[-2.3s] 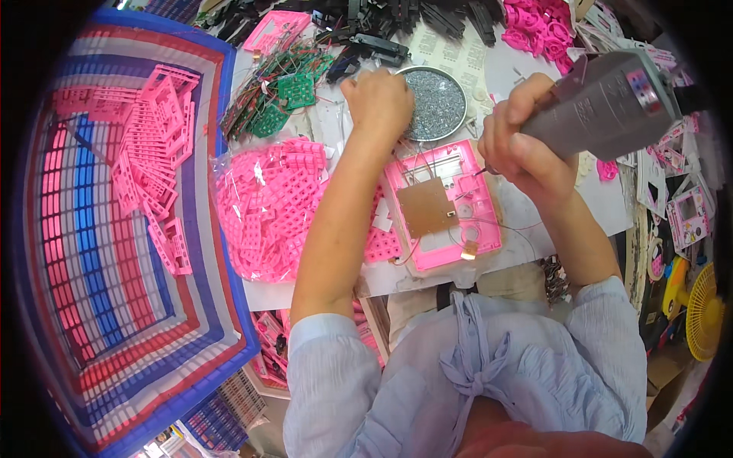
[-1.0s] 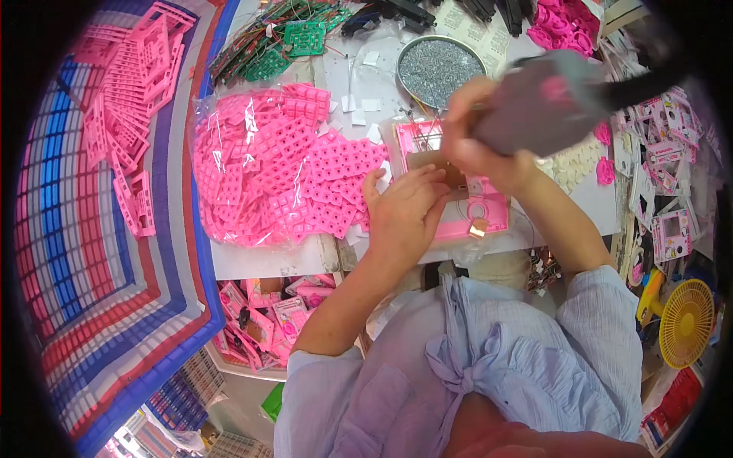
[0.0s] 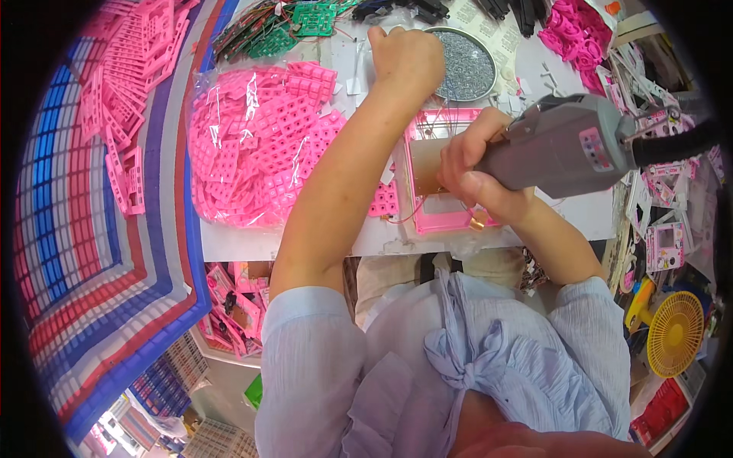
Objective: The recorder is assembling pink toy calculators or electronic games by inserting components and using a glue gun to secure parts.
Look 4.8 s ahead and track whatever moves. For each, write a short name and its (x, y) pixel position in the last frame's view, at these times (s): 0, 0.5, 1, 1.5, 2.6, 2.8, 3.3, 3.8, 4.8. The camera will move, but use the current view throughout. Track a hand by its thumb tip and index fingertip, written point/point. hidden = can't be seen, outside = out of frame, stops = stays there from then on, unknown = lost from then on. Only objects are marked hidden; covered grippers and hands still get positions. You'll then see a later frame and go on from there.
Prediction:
gray electric screwdriver: (550, 147) (533, 177) (576, 174) (509, 96) hidden hidden hidden (517, 57) (517, 57)
small copper-colored wired component: (478, 220) (478, 220) (478, 220) (478, 220) hidden hidden (450, 188) stops
left hand: (426, 58)/(425, 60) (416, 143)/(410, 142) (431, 201)/(432, 192) (434, 211)/(431, 192) (452, 237)/(447, 235) (443, 245)/(438, 241) (444, 203)/(441, 196) (441, 200)/(438, 190) (435, 201)/(435, 198)
right hand: (458, 179)/(473, 155) (438, 195)/(454, 181) (487, 204)/(495, 161) (405, 133)/(429, 121) (487, 221)/(471, 212) (479, 221)/(470, 216) (459, 192)/(461, 184) (453, 195)/(461, 196) (456, 193)/(465, 198)

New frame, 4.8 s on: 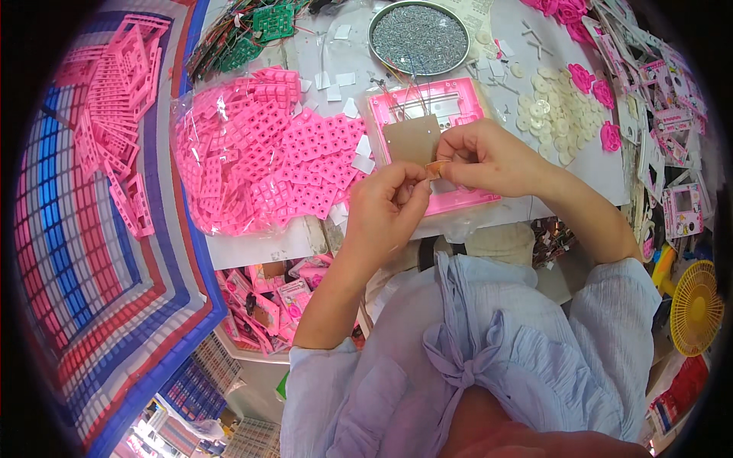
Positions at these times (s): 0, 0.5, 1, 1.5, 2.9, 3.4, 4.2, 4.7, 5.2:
small copper-colored wired component: (435, 168) (432, 176) (432, 174) (432, 172) (415, 189) stops
left hand: (421, 185)/(421, 181) (420, 190)/(424, 185) (425, 188)/(424, 182) (423, 193)/(421, 185) (411, 172)/(414, 165) (412, 182)/(412, 173) (373, 191)/(370, 198) (393, 141)/(412, 160) (427, 204)/(429, 180)
right hand: (439, 174)/(451, 177) (441, 181)/(447, 179) (439, 184)/(445, 182) (438, 176)/(446, 177) (438, 199)/(431, 187) (440, 200)/(434, 189) (449, 206)/(422, 181) (458, 218)/(420, 191) (459, 183)/(456, 159)

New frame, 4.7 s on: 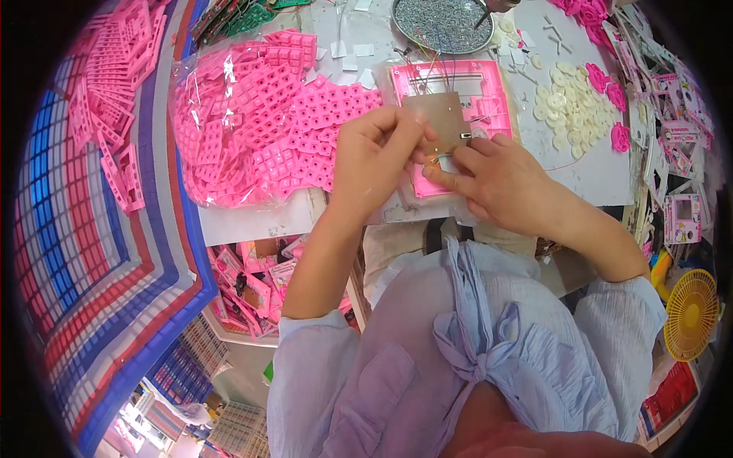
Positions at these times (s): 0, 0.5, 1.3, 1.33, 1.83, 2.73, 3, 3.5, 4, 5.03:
left hand: (416, 113)/(432, 135) (444, 182)/(448, 157) (446, 204)/(454, 174) (452, 205)/(461, 177) (457, 195)/(471, 180) (460, 208)/(495, 184) (466, 198)/(493, 172) (420, 77)/(418, 65) (395, 100)/(397, 88) (450, 94)/(444, 91)
right hand: (470, 200)/(435, 170) (479, 163)/(477, 138) (506, 190)/(504, 176) (505, 191)/(503, 177) (494, 191)/(494, 179) (489, 120)/(494, 119) (445, 77)/(460, 78) (449, 91)/(455, 86) (453, 118)/(432, 112) (479, 114)/(482, 108)

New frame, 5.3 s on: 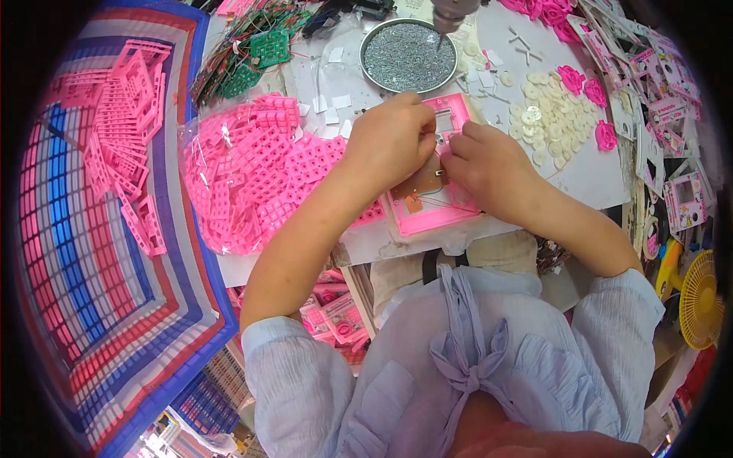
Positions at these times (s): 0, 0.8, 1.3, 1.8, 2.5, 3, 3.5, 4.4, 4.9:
left hand: (427, 135)/(423, 129) (424, 129)/(415, 120) (421, 128)/(418, 123) (423, 128)/(420, 122) (427, 119)/(424, 111) (385, 113)/(372, 111) (399, 125)/(396, 84) (405, 128)/(402, 123) (402, 146)/(401, 141)
right hand: (457, 176)/(455, 167) (454, 152)/(452, 142) (449, 147)/(447, 140) (464, 156)/(448, 147) (450, 153)/(434, 137) (463, 152)/(451, 143) (406, 119)/(404, 111) (434, 129)/(419, 115) (479, 0)/outside

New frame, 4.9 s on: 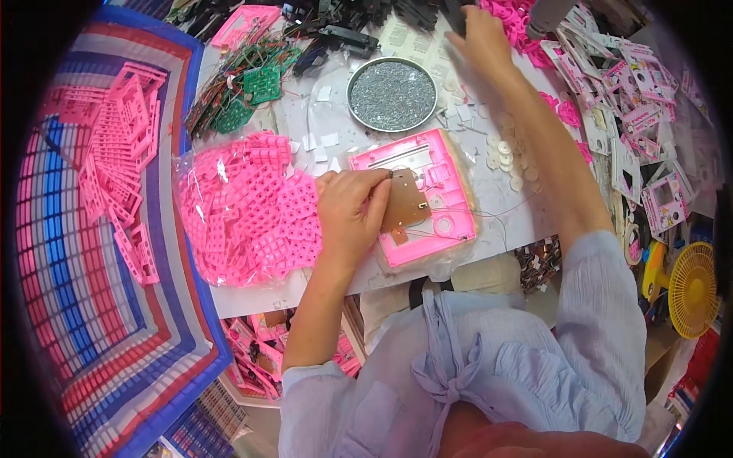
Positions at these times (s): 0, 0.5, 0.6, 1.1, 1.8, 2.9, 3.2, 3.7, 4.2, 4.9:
black plastic module: (455, 16) (546, 105) (486, 162) (404, 189) (405, 195) (400, 204) (400, 204) (406, 199) (401, 201) (401, 200)
left hand: (388, 182)/(387, 177) (377, 183)/(372, 179) (374, 181)/(369, 178) (385, 182)/(384, 174) (381, 190)/(381, 183) (394, 188)/(387, 188) (395, 192)/(388, 192) (395, 184)/(385, 189) (387, 193)/(381, 194) (388, 192)/(383, 193)
right hand: (459, 35)/(468, 14) (534, 100)/(534, 70) (475, 174)/(464, 143) (430, 209)/(407, 163) (425, 204)/(401, 179) (422, 219)/(416, 197) (423, 218)/(415, 196) (431, 201)/(409, 181) (429, 203)/(405, 187) (429, 204)/(403, 185)

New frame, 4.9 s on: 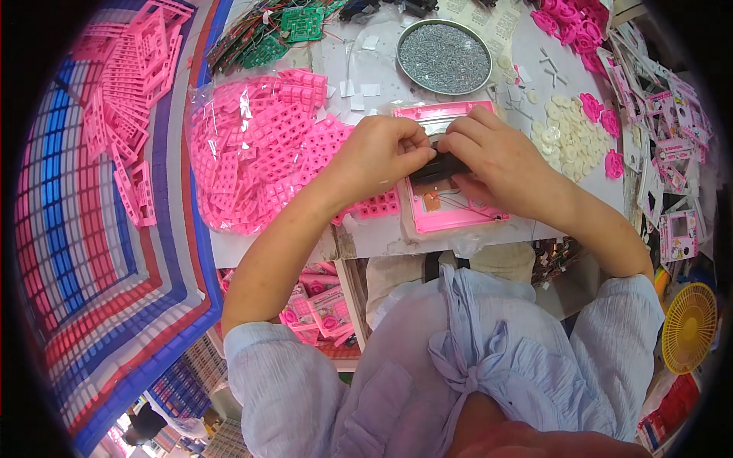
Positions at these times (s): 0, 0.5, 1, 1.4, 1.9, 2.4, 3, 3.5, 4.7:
left hand: (427, 154)/(420, 154) (423, 153)/(423, 146) (430, 153)/(424, 152) (436, 151)/(426, 156) (429, 106)/(419, 102) (420, 151)/(417, 145) (427, 146)/(417, 146) (431, 149)/(424, 149) (430, 156)/(423, 152)
right hand: (468, 175)/(448, 149) (464, 176)/(448, 151) (463, 181)/(453, 161) (472, 172)/(451, 142) (550, 90)/(549, 48) (464, 175)/(455, 142) (465, 174)/(448, 149) stops

